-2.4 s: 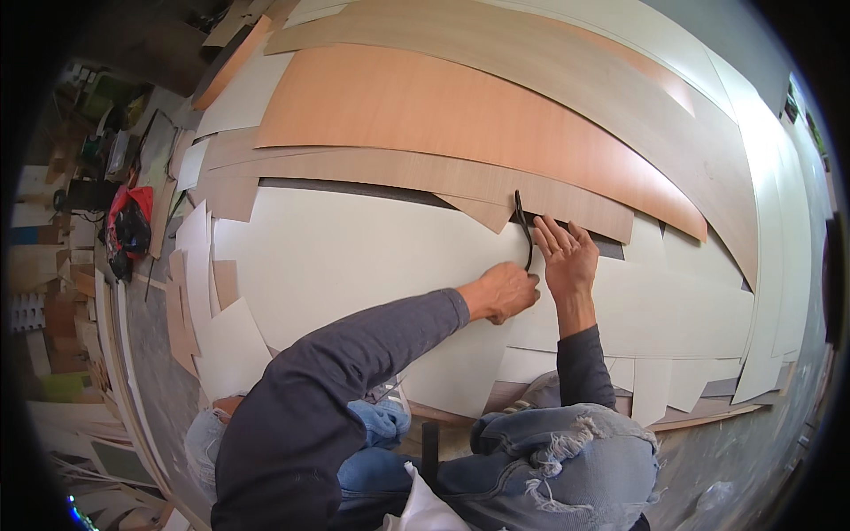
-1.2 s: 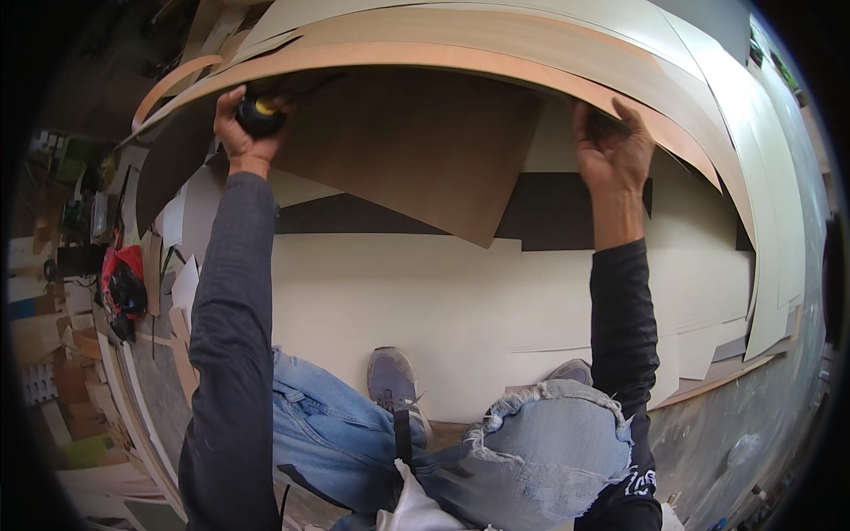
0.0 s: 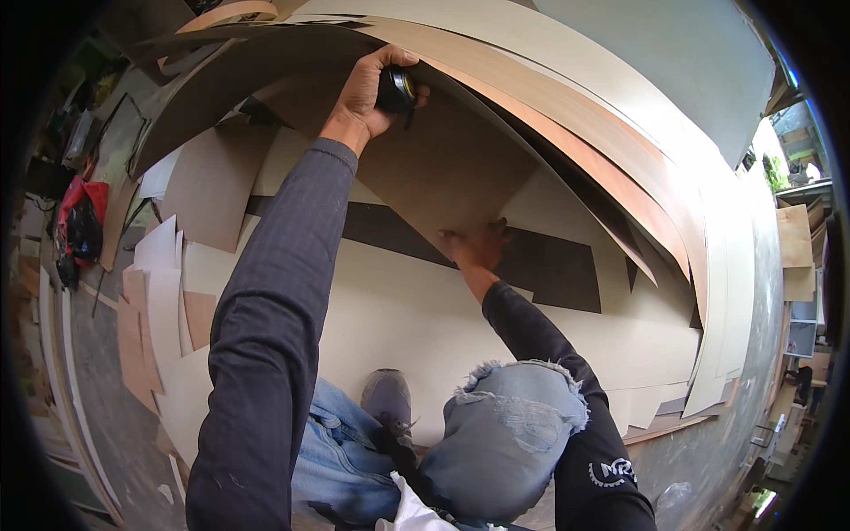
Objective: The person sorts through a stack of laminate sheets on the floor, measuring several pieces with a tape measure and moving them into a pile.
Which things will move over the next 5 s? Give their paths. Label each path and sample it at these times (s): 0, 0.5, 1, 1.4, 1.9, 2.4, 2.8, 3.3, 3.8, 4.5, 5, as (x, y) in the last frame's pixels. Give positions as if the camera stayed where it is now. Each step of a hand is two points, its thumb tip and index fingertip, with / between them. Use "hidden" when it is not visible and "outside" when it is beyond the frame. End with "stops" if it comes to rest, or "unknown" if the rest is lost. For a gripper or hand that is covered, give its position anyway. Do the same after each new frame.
black tape measure: (396, 89) (390, 62) (356, 89) (504, 52) (512, 52) (480, 36) (479, 30) (503, 41) (512, 60) (496, 61) (487, 60)
bunch of long wood-grain laminate sheets: (491, 82) (481, 48) (443, 26) (465, 26) (571, 82) (569, 84) (569, 86) (595, 101) (596, 114) (608, 137) (609, 135)
brown rectangular laminate sheet: (432, 173) (446, 106) (463, 68) (441, 47) (593, 124) (590, 123) (584, 122) (597, 128) (589, 141) (580, 151) (573, 146)
white rectangular laminate sheet: hidden hidden hidden hidden (701, 290) (701, 290) (701, 290) (701, 290) (701, 290) (668, 321) (637, 346)
left hand: (414, 58)/(409, 60) (412, 27)/(409, 33) (340, 59)/(353, 65) outside/(523, 7) outside/(538, 2) outside outside (524, 3)/(520, 2) (527, 40)/(511, 26) (503, 63)/(502, 16) (496, 55)/(494, 15)
right hand: (446, 234)/(493, 221) (540, 116)/(534, 101) (566, 74)/(551, 64) (585, 63)/(567, 63) (606, 206)/(603, 208) (668, 178)/(668, 172) (653, 172)/(663, 168) (673, 174)/(674, 166) (646, 216)/(642, 206) (624, 258)/(621, 254) (636, 421)/(630, 431)

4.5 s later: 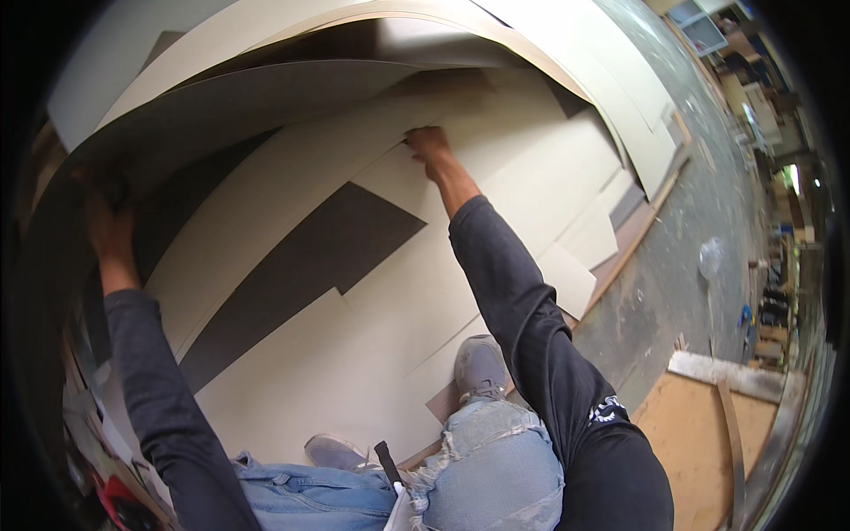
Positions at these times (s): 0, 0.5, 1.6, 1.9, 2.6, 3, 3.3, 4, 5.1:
black tape measure: (116, 190) (113, 196) (106, 200) (109, 197) (109, 208) (117, 213) (126, 210) (326, 370) outside
bunch of long wood-grain laminate sheets: (272, 73) (274, 69) (266, 62) (263, 60) (248, 87) (247, 91) (234, 100) (218, 193) (218, 193)
brown rectangular laminate sheet: (292, 97) (287, 99) (278, 101) (276, 95) (271, 105) (273, 109) (255, 111) hidden hidden
white rectangular laminate sheet: (507, 149) (527, 181) (681, 306) (774, 268) (542, 42) stops
left hand: (120, 183)/(83, 167) (112, 186)/(82, 173) (101, 193)/(77, 179) (94, 178)/(81, 172) (77, 177)/(93, 172) (84, 179)/(98, 174) (122, 196)/(106, 174) (302, 349)/(308, 354) outside
right hand: (416, 133)/(411, 131) (597, 242)/(602, 254) (753, 385)/(749, 385) (818, 361)/(819, 361) (662, 127)/(655, 126) (450, 331)/(416, 275) (419, 366)/(370, 321) (474, 325)/(466, 316) unknown

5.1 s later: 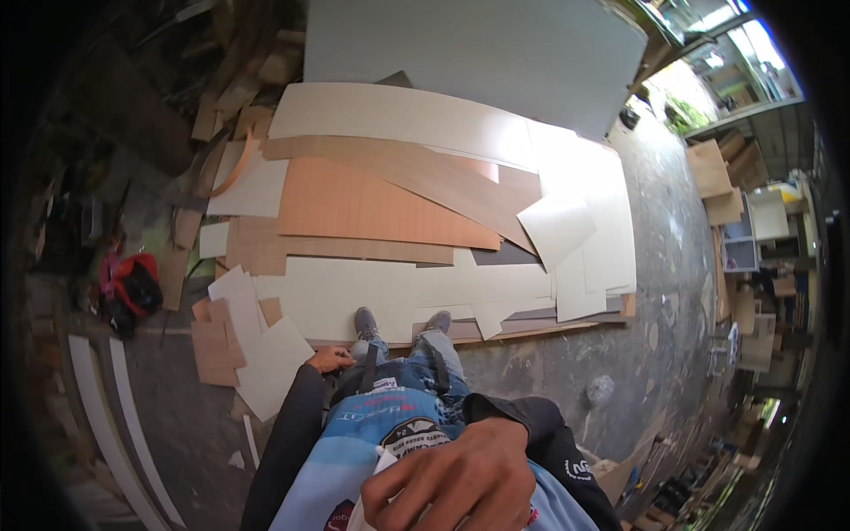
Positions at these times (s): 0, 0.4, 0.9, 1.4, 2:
black tape measure: (344, 358) (347, 340) (385, 330) (497, 355) (586, 410)
left hand: (356, 363)/(351, 363) (354, 349)/(350, 349) (390, 341)/(384, 339) (497, 364)/(491, 356) (582, 423)/(576, 419)
right hand: outside outside (556, 491)/(557, 473) (594, 450)/(592, 450) (556, 455)/(555, 451)

